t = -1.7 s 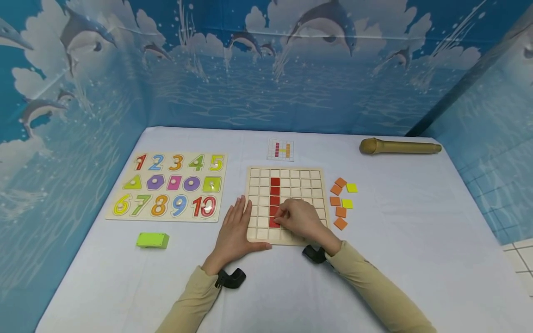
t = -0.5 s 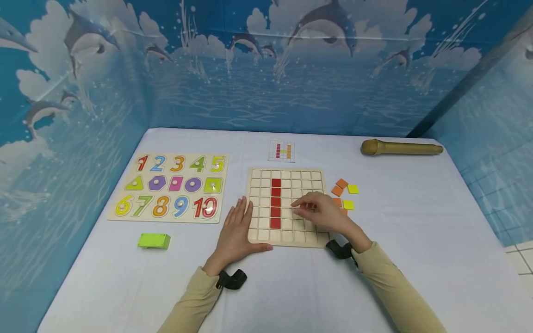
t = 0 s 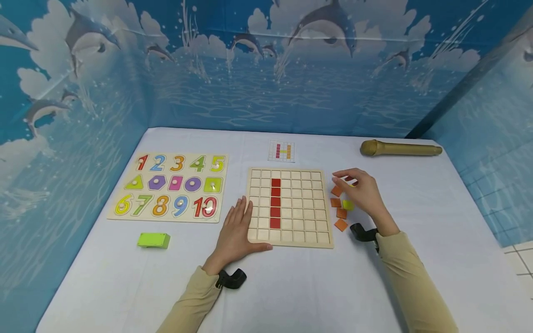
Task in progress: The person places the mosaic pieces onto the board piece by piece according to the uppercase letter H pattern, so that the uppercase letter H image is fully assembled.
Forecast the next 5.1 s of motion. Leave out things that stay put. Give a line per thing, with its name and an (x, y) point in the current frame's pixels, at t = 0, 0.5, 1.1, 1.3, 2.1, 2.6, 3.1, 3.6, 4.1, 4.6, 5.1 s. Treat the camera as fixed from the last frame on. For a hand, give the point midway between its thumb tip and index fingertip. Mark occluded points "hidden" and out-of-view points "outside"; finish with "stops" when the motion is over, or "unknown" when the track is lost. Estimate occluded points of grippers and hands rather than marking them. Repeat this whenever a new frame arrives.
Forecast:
yellow square tile: (353, 188) (353, 188) (353, 189) (353, 190) (354, 193) (325, 194) (294, 200) (285, 203) stops
right hand: (342, 177) (357, 177) (359, 188) (360, 190) (362, 195) (334, 196) (301, 202) (294, 202) (297, 202) (301, 201) (330, 191)

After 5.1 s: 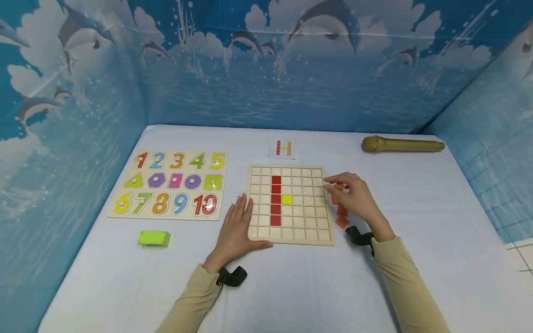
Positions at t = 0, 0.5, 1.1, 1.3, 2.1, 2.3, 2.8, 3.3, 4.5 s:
yellow square tile: (351, 200) (351, 200) (350, 201) (349, 201) (348, 198) (338, 195) (310, 195) (298, 199) (298, 200)
right hand: (333, 184) (352, 192) (356, 203) (357, 202) (356, 200) (347, 198) (318, 198) (308, 199) (308, 199)

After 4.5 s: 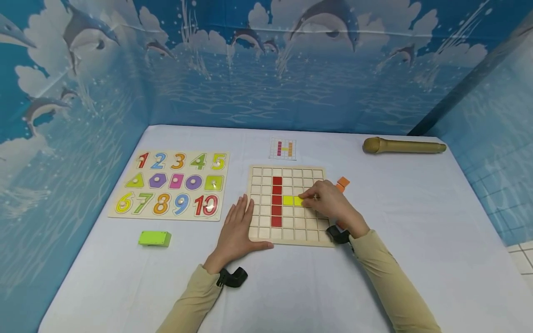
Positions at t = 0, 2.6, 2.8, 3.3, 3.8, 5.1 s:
orange square tile: (344, 182) (346, 183) (347, 183) (341, 181) (319, 179) (308, 182)
right hand: (309, 200) (353, 184) (354, 184) (350, 182) (329, 179) (319, 181)

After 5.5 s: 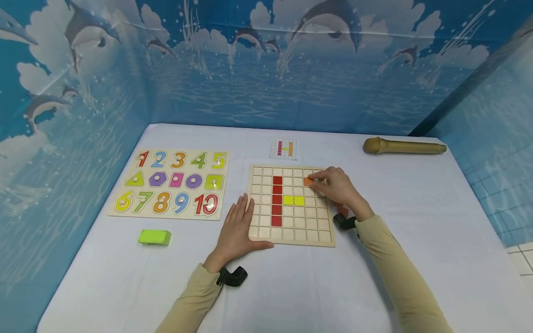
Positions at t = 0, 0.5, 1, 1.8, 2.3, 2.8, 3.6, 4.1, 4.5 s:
orange square tile: (338, 190) (338, 190) (338, 190) (339, 190) (340, 191) (338, 190) (311, 190) stops
right hand: (319, 180) (337, 172) (346, 182) (347, 190) (347, 189) (346, 190) (322, 188) stops

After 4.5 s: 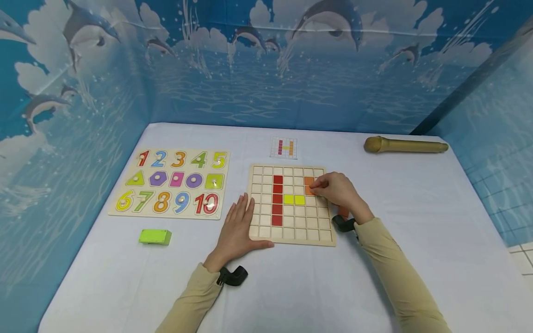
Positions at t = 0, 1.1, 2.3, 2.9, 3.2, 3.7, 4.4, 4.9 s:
orange square tile: (338, 200) (338, 200) (339, 201) (317, 201) (311, 201) stops
right hand: (320, 190) (342, 183) (345, 201) (326, 201) (321, 200) (321, 200) (321, 202) (337, 195)

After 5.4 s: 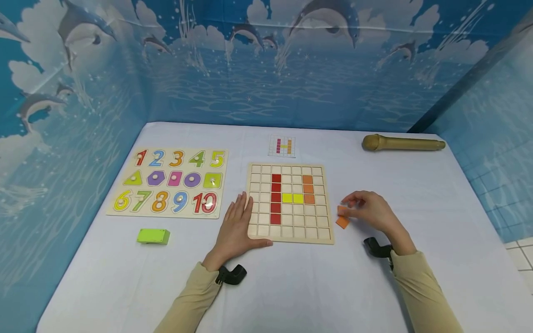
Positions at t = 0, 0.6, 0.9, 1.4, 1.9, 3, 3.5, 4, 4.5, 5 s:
orange square tile: (342, 210) (343, 210) (344, 211) (320, 210) (310, 209) stops
right hand: (349, 208) (350, 210) (351, 210) (329, 212) (320, 209) (321, 210) (324, 207) (346, 209) (352, 224) (351, 226)

